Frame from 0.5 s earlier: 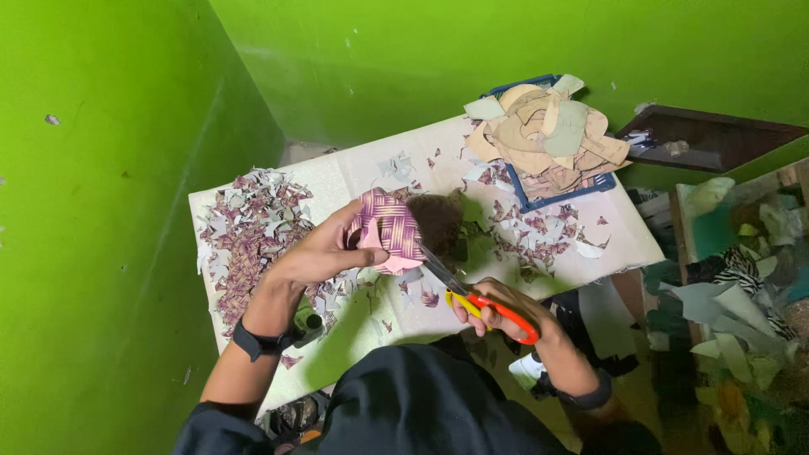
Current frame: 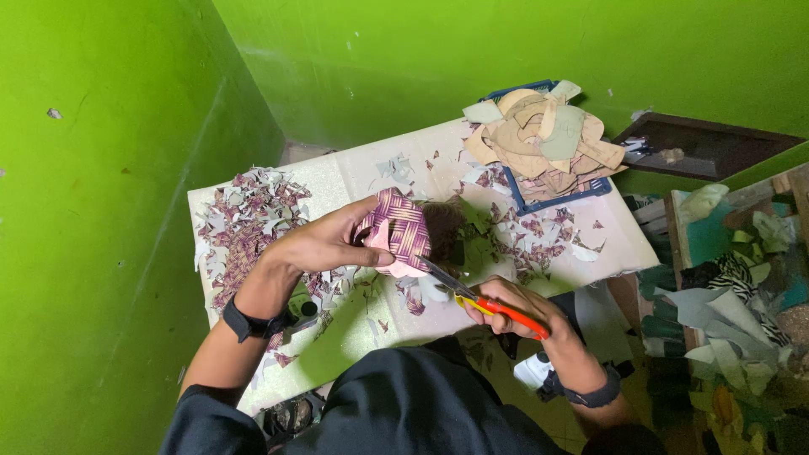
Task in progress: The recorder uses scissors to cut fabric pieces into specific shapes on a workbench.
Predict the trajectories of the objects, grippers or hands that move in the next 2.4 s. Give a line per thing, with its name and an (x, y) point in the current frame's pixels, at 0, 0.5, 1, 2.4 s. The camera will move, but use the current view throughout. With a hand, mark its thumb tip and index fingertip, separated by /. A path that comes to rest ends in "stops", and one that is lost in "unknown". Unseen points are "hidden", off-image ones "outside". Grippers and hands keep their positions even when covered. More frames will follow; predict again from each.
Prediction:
purple woven-pattern fabric piece: (397, 234) (396, 239) (400, 244) (418, 236)
left hand: (387, 262)/(408, 215) (388, 269)/(412, 218) (389, 275)/(415, 228) (412, 271)/(425, 216)
right hand: (486, 328)/(488, 318) (488, 322)/(474, 302) (479, 320)/(492, 317) (495, 321)/(468, 311)

